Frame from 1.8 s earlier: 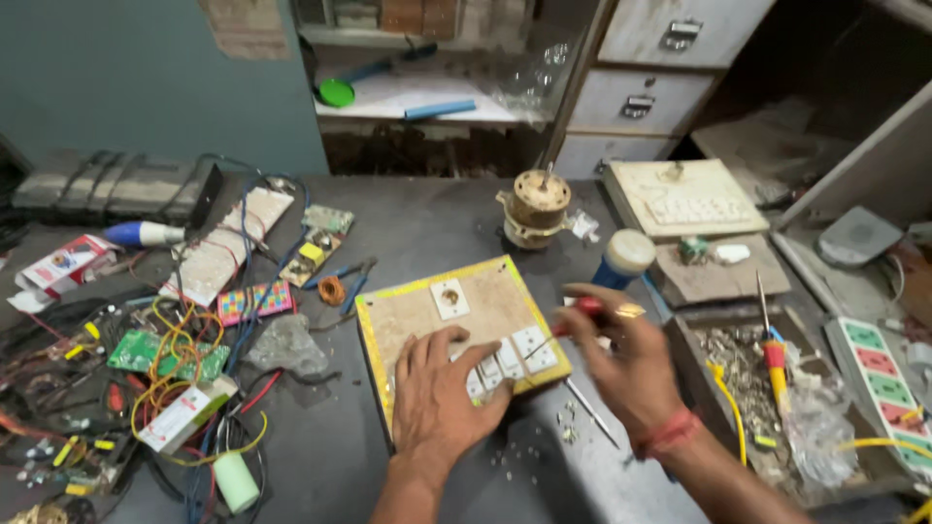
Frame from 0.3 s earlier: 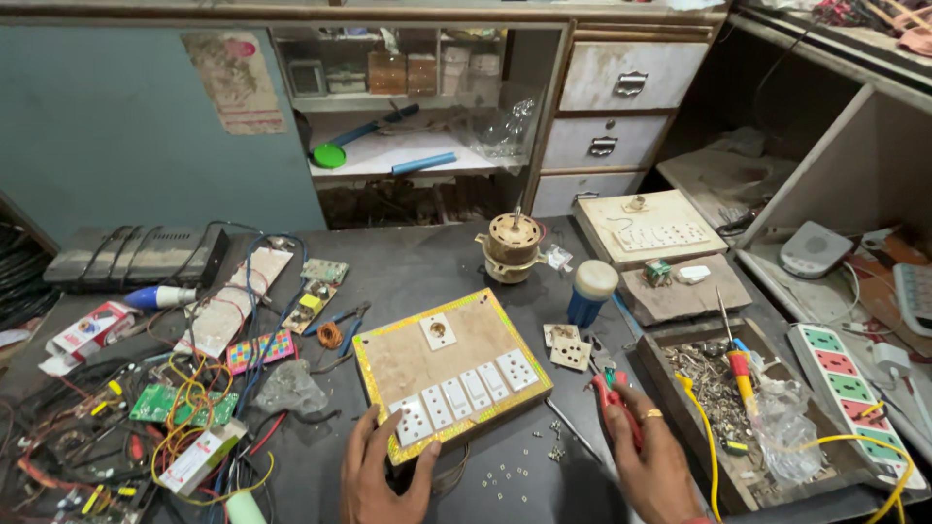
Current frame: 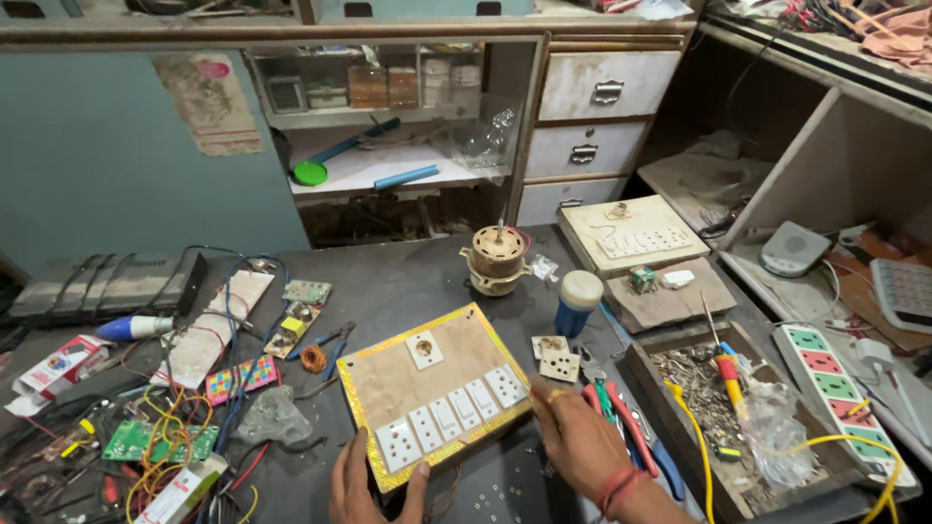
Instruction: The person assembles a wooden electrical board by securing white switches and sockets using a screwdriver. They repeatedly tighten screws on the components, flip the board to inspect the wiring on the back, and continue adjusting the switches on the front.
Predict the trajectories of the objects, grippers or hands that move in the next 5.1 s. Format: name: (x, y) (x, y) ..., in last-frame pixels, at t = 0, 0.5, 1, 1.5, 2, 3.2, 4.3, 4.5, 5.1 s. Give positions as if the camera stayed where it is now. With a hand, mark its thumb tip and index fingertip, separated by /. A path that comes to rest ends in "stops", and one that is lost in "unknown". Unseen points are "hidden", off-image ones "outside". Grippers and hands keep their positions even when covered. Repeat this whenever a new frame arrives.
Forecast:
wooden switchboard with yellow edging: (434, 393) (438, 392) (449, 407) stops
red-handled screwdriver: (576, 393) (535, 364) (542, 381) (512, 358) stops
left hand: (421, 469)/(365, 430) (414, 460)/(358, 428) (398, 446)/(373, 425) (442, 367)/(437, 359) (459, 381)/(440, 360) (467, 377)/(435, 361) (474, 382)/(440, 362) (475, 382)/(440, 362) (459, 371)/(416, 344)
right hand: (536, 409)/(534, 387) (545, 375)/(543, 361) (540, 390)/(544, 376) (513, 369)/(517, 355) stops

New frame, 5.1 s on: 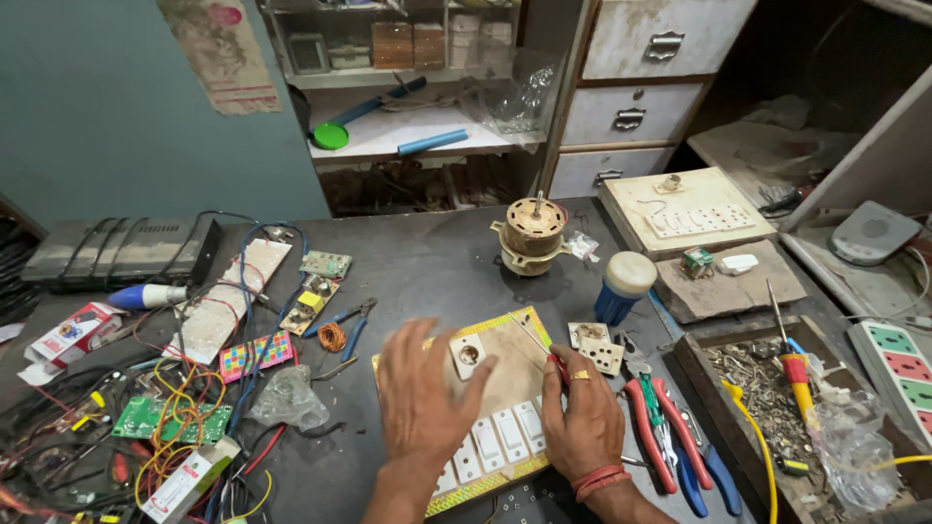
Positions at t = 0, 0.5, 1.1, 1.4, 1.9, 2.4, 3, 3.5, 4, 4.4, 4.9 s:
red-handled screwdriver: (550, 357) (550, 360) (553, 365) (552, 366) (535, 372) (528, 376) (565, 371) (615, 421) (595, 422) (497, 442) (483, 438)
left hand: (493, 367)/(445, 333) (489, 469)/(418, 385) (469, 489)/(373, 416) (511, 492)/(413, 404) (514, 457)/(419, 386) (516, 477)/(426, 384) (422, 406)/(365, 396) (460, 489)/(420, 421) (492, 501)/(442, 425) stops
right hand: (548, 372)/(555, 352) (548, 371)/(556, 355) (548, 372)/(555, 355) (546, 379)/(550, 360) (540, 387)/(540, 362) (535, 394)/(537, 368) (563, 375)/(571, 363) (610, 430)/(612, 405) (607, 433)/(621, 384) (502, 468)/(485, 405) (489, 456)/(471, 390)

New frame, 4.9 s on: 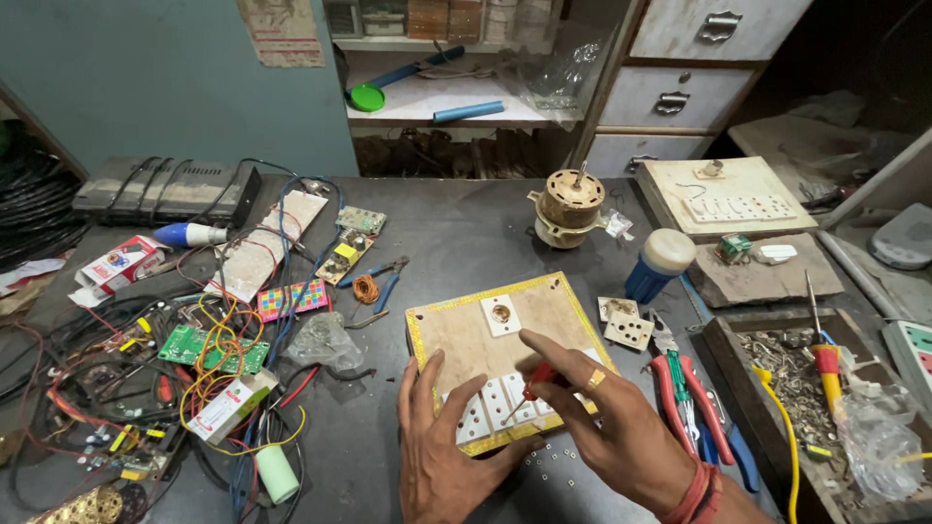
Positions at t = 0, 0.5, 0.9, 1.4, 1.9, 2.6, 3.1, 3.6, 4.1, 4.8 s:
wooden switchboard with yellow edging: (510, 361) (515, 370) (526, 358) (532, 353) (446, 300) (508, 395) (500, 409) (509, 415) stops
red-handled screwdriver: (534, 383) (570, 381) (694, 392) (666, 388) (608, 379) stops
thin yellowish switchboard wires: (529, 485) (529, 485) (529, 485) (529, 485) (529, 485) (529, 485) (542, 408) (583, 398) (582, 420) (553, 403)
left hand: (534, 447)/(483, 380) (537, 452)/(485, 382) (508, 405)/(425, 362) (485, 390)/(434, 378) (459, 394)/(488, 391) (335, 388)/(405, 393) (419, 405)/(419, 386) stops
right hand: (538, 401)/(527, 337) (579, 380)/(577, 338) (686, 390)/(700, 384) (628, 375)/(624, 356) (467, 409)/(466, 346) (442, 504)/(404, 480) (566, 443)/(574, 426) (690, 419)/(686, 434) (698, 471)/(680, 468) (691, 469)/(687, 478)

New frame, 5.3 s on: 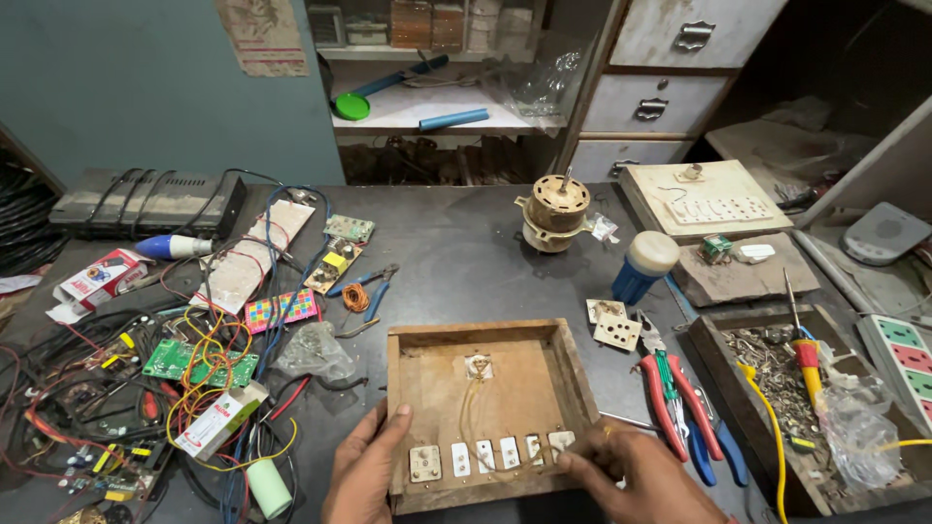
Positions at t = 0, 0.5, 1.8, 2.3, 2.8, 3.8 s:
wooden switchboard with yellow edging: (491, 413) (494, 413) (508, 388) (500, 393) (492, 393) (501, 371)
red-handled screwdriver: (591, 376) (591, 376) (591, 376) (591, 376) (591, 376) (661, 461)
thin yellowish switchboard wires: (481, 444) (515, 428) hidden hidden (539, 491) (539, 491)
left hand: (407, 412)/(409, 396) (406, 410)/(410, 394) (410, 375)/(374, 343) (406, 331)/(371, 306) (495, 484)/(387, 385) (490, 451)/(426, 378)
right hand: (569, 466)/(576, 470) (569, 494)/(610, 516) (597, 389)/(559, 373) (556, 440)/(563, 466) (603, 414)/(604, 395) (643, 468)/(646, 433)

